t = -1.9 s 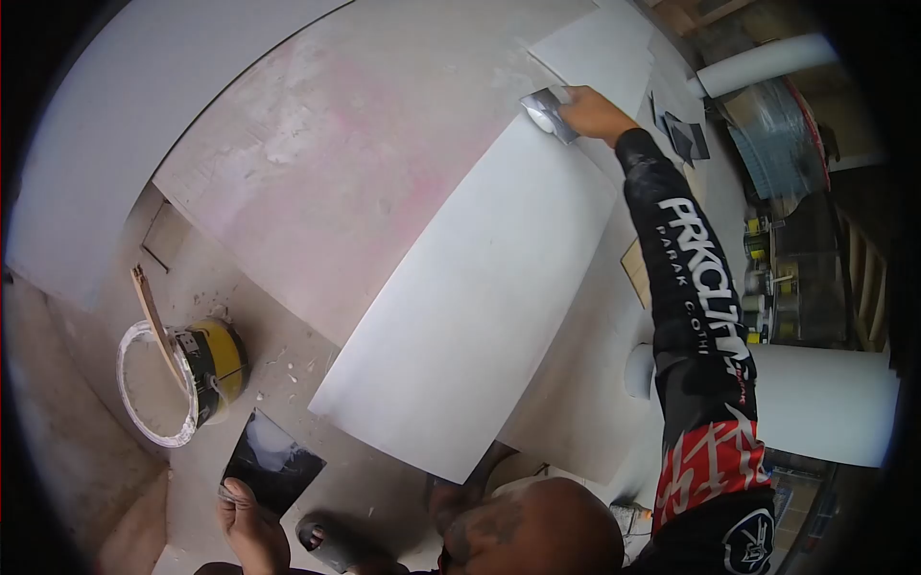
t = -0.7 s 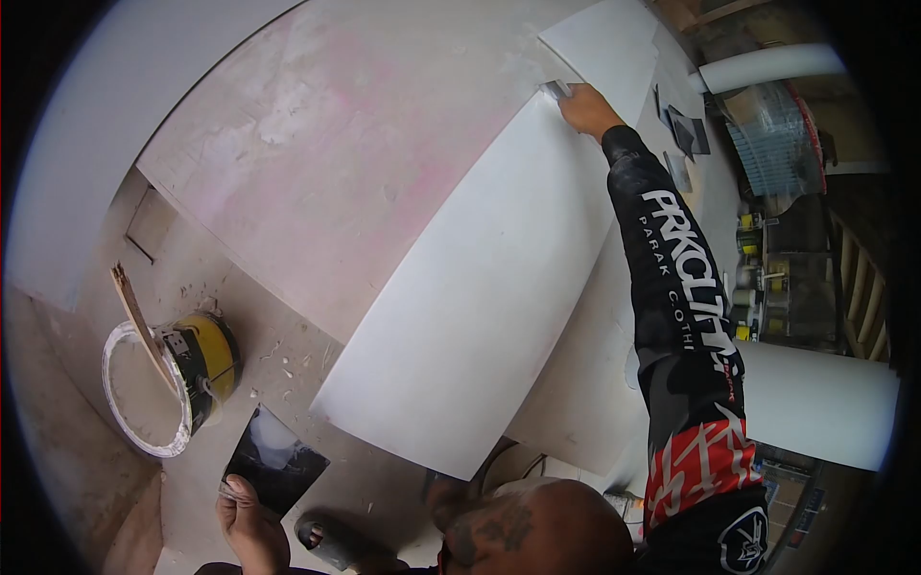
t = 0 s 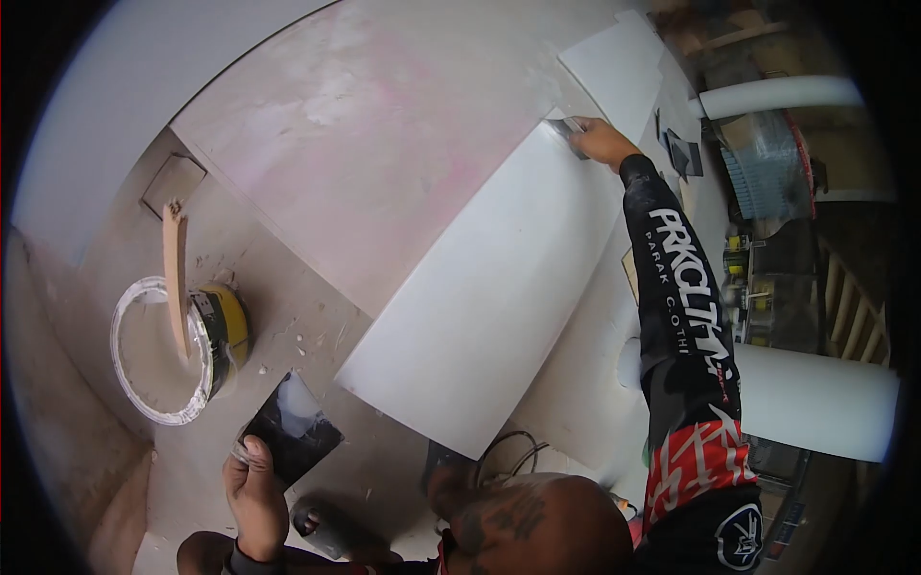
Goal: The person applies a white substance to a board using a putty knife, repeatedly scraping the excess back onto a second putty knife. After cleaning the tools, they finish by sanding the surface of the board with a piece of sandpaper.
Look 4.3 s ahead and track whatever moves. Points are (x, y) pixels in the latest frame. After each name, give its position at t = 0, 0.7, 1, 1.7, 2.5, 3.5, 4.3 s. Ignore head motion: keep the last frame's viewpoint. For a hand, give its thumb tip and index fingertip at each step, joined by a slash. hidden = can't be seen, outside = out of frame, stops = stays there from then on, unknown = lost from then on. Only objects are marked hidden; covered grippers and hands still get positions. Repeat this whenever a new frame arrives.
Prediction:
metal putty knife blade: (291, 430) (268, 424) (273, 417) (277, 433) (277, 403) (312, 382) (297, 391)
metal putty knife blade: (568, 134) (498, 220) (430, 310) (359, 485) (545, 171) (576, 107) (570, 124)
left hand: (250, 443)/(273, 434) (235, 411)/(266, 424) (240, 401)/(271, 406) (241, 411)/(264, 411) (212, 381)/(255, 356) (248, 363)/(282, 349) (238, 376)/(259, 349)
right hand: (572, 138)/(568, 123) (504, 238)/(498, 215) (437, 337)/(432, 299) (398, 509)/(360, 480) (581, 186)/(550, 167) (586, 118)/(572, 100) (580, 134)/(568, 123)

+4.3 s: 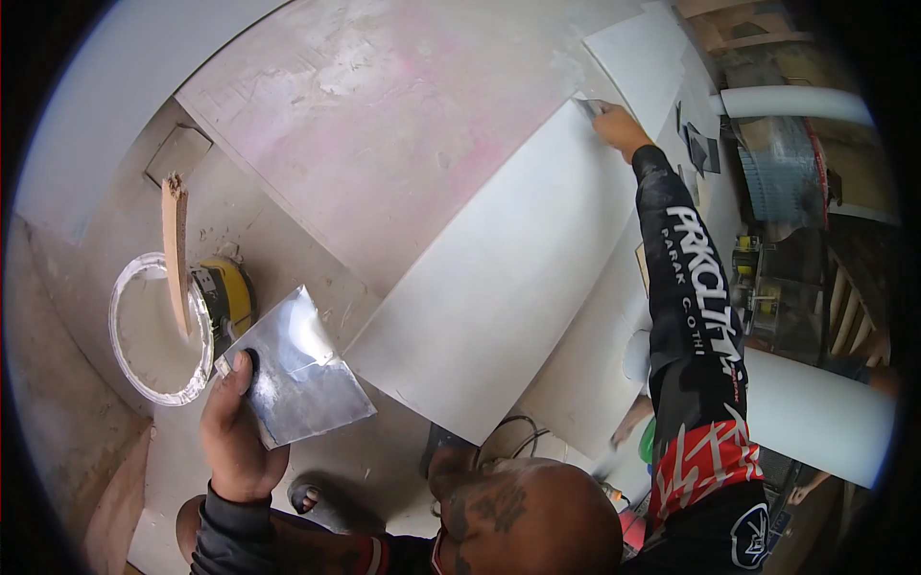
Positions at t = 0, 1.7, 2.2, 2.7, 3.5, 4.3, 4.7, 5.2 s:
metal putty knife blade: (298, 374) (438, 486) (288, 335) (299, 335) (294, 340) (289, 381) (281, 376) (286, 364)
metal putty knife blade: (589, 109) (511, 447) (628, 150) (597, 135) (611, 123) (558, 213) (478, 329) (391, 475)
left hand: (238, 360)/(261, 330) (387, 515)/(403, 496) (249, 358)/(273, 350) (234, 356)/(266, 334) (237, 353)/(261, 324) (227, 381)/(265, 359) (222, 358)/(255, 368) (238, 343)/(262, 361)
right hand: (599, 121)/(587, 108) (533, 440)/(511, 407) (639, 157)/(634, 145) (603, 150)/(604, 133) (615, 132)/(613, 118) (572, 238)/(557, 208) (484, 358)/(475, 320) (422, 492)/(400, 462)

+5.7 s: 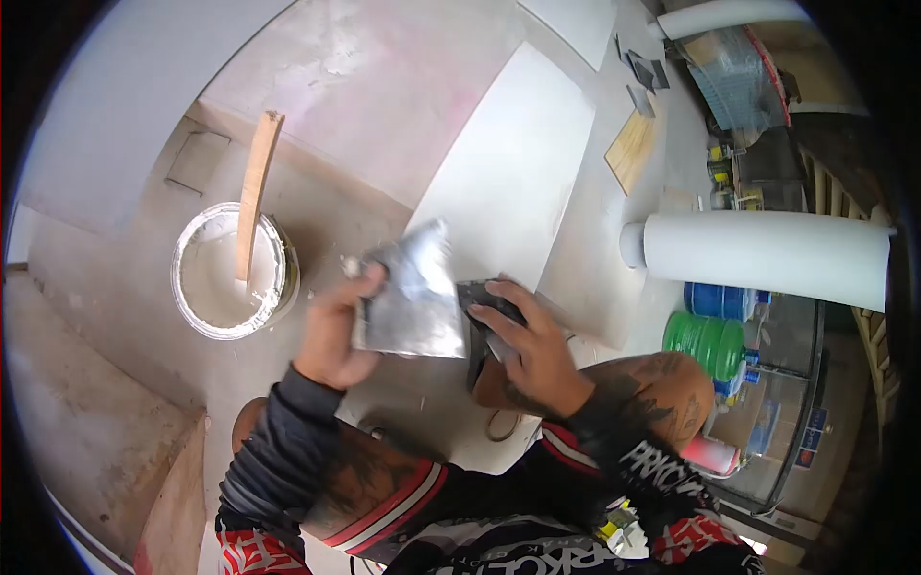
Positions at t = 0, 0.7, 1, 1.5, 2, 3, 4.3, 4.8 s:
metal putty knife blade: (413, 298) (340, 246) (427, 296) (508, 275) (356, 254) (361, 256) (380, 271) (461, 289)
metal putty knife blade: (489, 316) (454, 311) (488, 317) (591, 284) (583, 84) (578, 78) (488, 293) (547, 303)
left hand: (374, 272)/(403, 266) (300, 237)/(317, 220) (393, 289)/(408, 271) (474, 319)/(534, 288) (339, 270)/(347, 258) (344, 262)/(347, 295) (338, 270)/(357, 261) (434, 275)/(449, 258)
right hand: (517, 339)/(486, 304) (478, 331)/(454, 305) (507, 354)/(485, 299) (634, 275)/(603, 258) (593, 90)/(589, 84) (583, 84)/(579, 78) (509, 316)/(492, 280) (569, 346)/(563, 327)

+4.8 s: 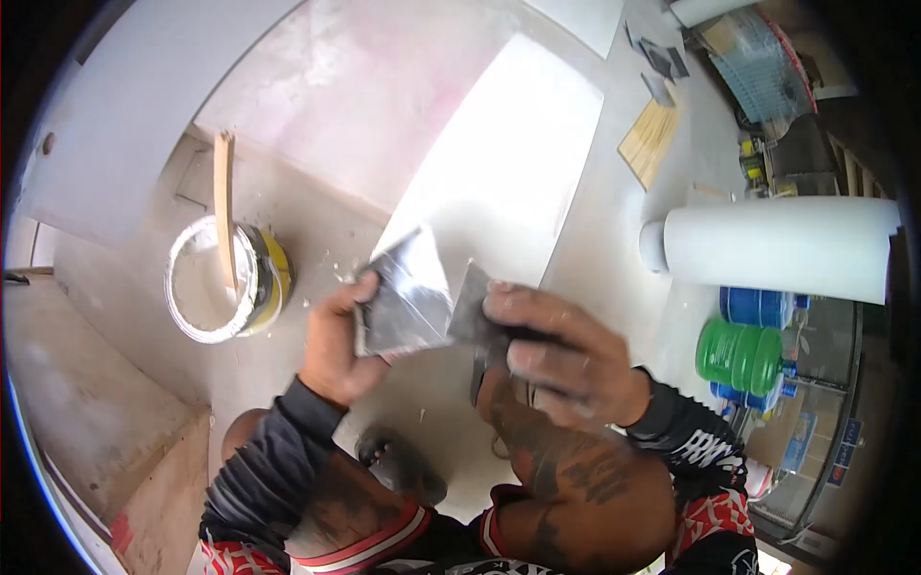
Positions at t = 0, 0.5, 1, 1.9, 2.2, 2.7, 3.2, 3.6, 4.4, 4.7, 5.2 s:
metal putty knife blade: (406, 296) (359, 220) (326, 240) (336, 265) (406, 288) (518, 212) (398, 204) (392, 194) (361, 213) (361, 226) (375, 235)
metal putty knife blade: (484, 312) (596, 90) (549, 79) (443, 390) (459, 292) (574, 222) (600, 77) (575, 82) (584, 83) (572, 122) (515, 252)
left hand: (369, 281)/(397, 262) (313, 211)/(331, 190) (288, 235)/(300, 212) (299, 255)/(315, 246) (368, 263)/(398, 255) (497, 271)/(543, 222) (411, 213)/(403, 183) (397, 209)/(383, 182) (353, 229)/(343, 208) (350, 240)/(345, 219) (350, 244)/(353, 279)
right hand: (525, 366)/(489, 343) (604, 112)/(590, 88) (556, 91)/(549, 79) (480, 387)/(448, 368) (511, 321)/(456, 295) (580, 238)/(582, 213) (613, 85)/(607, 75) (588, 98)/(582, 86) (596, 94)/(582, 82) (589, 136)/(569, 117) (533, 272)/(519, 242)

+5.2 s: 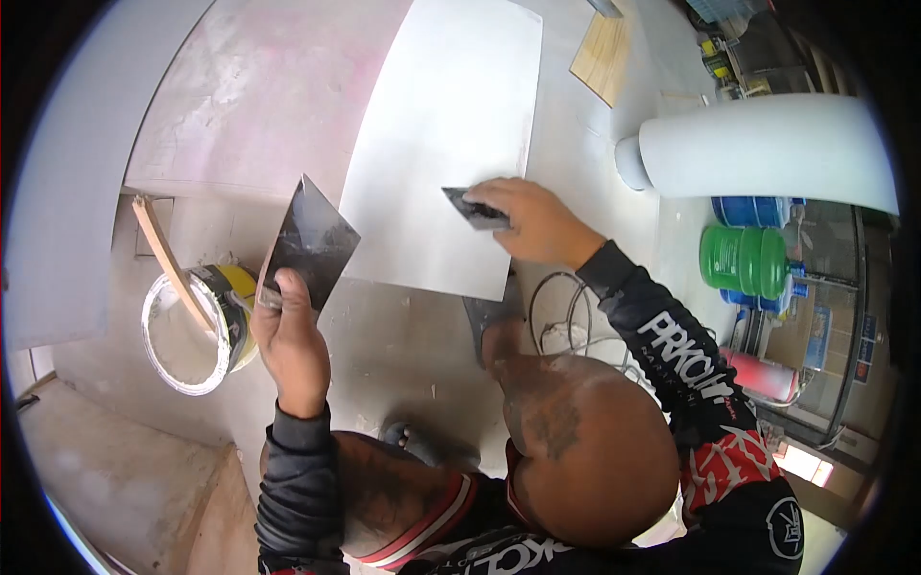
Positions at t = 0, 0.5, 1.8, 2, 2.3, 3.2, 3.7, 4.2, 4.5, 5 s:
metal putty knife blade: (308, 247) (328, 250) (433, 160) (437, 157) (428, 161) (294, 209) (315, 210) (489, 253) (555, 196) (419, 145)
metal putty knife blade: (476, 210) (500, 317) (524, 15) (535, 15) (529, 7) (514, 143) (506, 356) (557, 254) (599, 229) (545, 10)
left hand: (284, 267)/(301, 301) (279, 256)/(295, 245) (437, 179)/(413, 157) (441, 175)/(418, 155) (429, 180)/(405, 160) (230, 239)/(260, 211) (271, 228)/(282, 202) (443, 234)/(466, 216) (502, 240)/(564, 195) (420, 170)/(401, 141)
right hand: (501, 227)/(478, 198) (534, 332)/(495, 317) (535, 27)/(524, 14) (544, 23)/(536, 13) (539, 14)/(534, 9) (530, 161)/(513, 141) (528, 355)/(502, 339) (585, 274)/(552, 255) (601, 226)/(595, 196) (558, 17)/(547, 4)

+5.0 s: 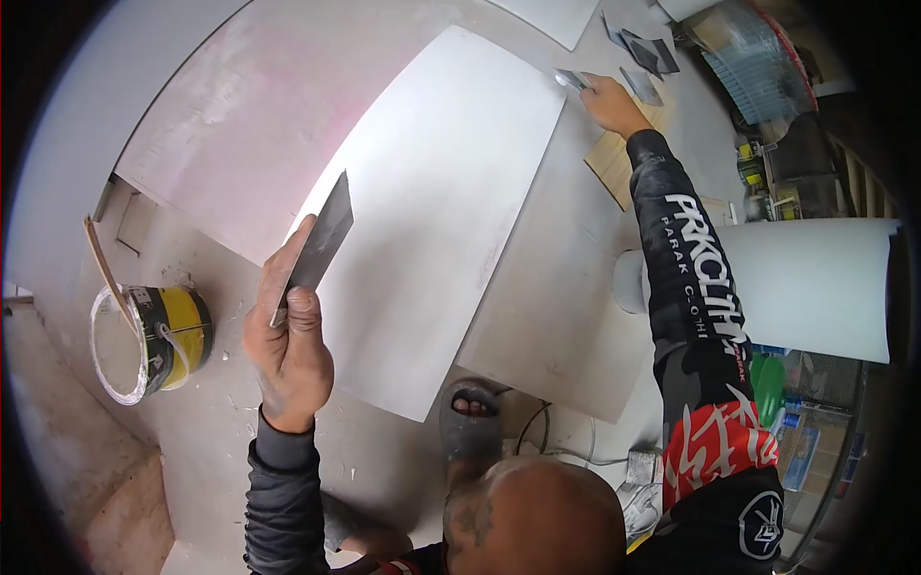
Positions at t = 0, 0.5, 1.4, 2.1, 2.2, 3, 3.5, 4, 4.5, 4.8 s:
metal putty knife blade: (318, 244) (319, 239) (288, 245) (232, 278) (227, 279) (372, 381) (246, 288) (270, 283) (232, 291) (231, 309)
metal putty knife blade: (573, 81) (568, 83) (562, 93) (488, 278) (462, 328) (429, 486) (571, 94) (554, 86) (483, 275) (426, 479)
left hand: (302, 283)/(307, 233) (298, 280)/(299, 230) (264, 285)/(270, 243) (195, 299)/(238, 273) (188, 296)/(234, 279) (314, 351)/(352, 326) (184, 280)/(229, 250) (216, 273)/(254, 252) (172, 287)/(208, 256) (170, 305)/(203, 272)
right hand: (585, 90)/(577, 74) (574, 95)/(570, 81) (569, 103)/(562, 87) (498, 302)/(483, 266) (471, 357)/(459, 318) (463, 494)/(392, 515) (576, 111)/(566, 82) (563, 102)/(552, 85) (499, 304)/(481, 264) (459, 476)/(423, 452)

